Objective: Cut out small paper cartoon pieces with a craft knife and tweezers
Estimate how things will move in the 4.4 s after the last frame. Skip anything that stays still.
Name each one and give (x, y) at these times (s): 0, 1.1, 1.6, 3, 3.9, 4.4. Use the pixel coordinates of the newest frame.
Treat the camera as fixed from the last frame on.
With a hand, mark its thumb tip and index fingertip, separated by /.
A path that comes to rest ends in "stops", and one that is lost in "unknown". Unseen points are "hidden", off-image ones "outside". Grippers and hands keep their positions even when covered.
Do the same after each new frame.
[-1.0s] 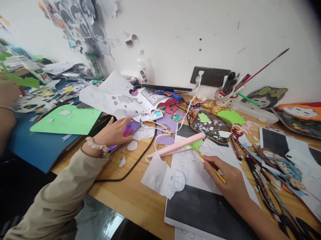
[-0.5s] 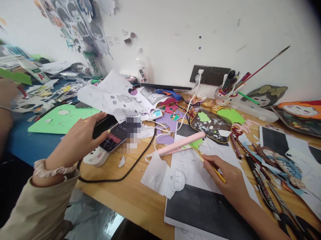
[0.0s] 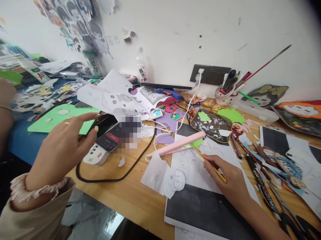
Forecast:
left hand: (98, 130)/(98, 115) (178, 164)/(175, 162) (176, 155)/(178, 145) (176, 154)/(177, 137) (174, 151)/(175, 137) (167, 144)/(168, 142)

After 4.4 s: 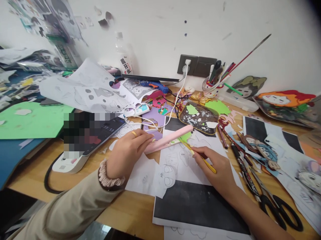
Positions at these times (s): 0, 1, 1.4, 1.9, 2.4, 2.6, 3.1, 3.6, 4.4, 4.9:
left hand: (152, 141)/(154, 138) (158, 147)/(157, 143) stops
right hand: (196, 156)/(192, 151) (197, 154)/(193, 148) (193, 158)/(189, 153) (193, 158)/(187, 153) (192, 158)/(186, 153) (193, 158)/(188, 153) (193, 156)/(189, 151) (192, 158)/(187, 154) (194, 157)/(189, 152) (194, 158)/(188, 156)

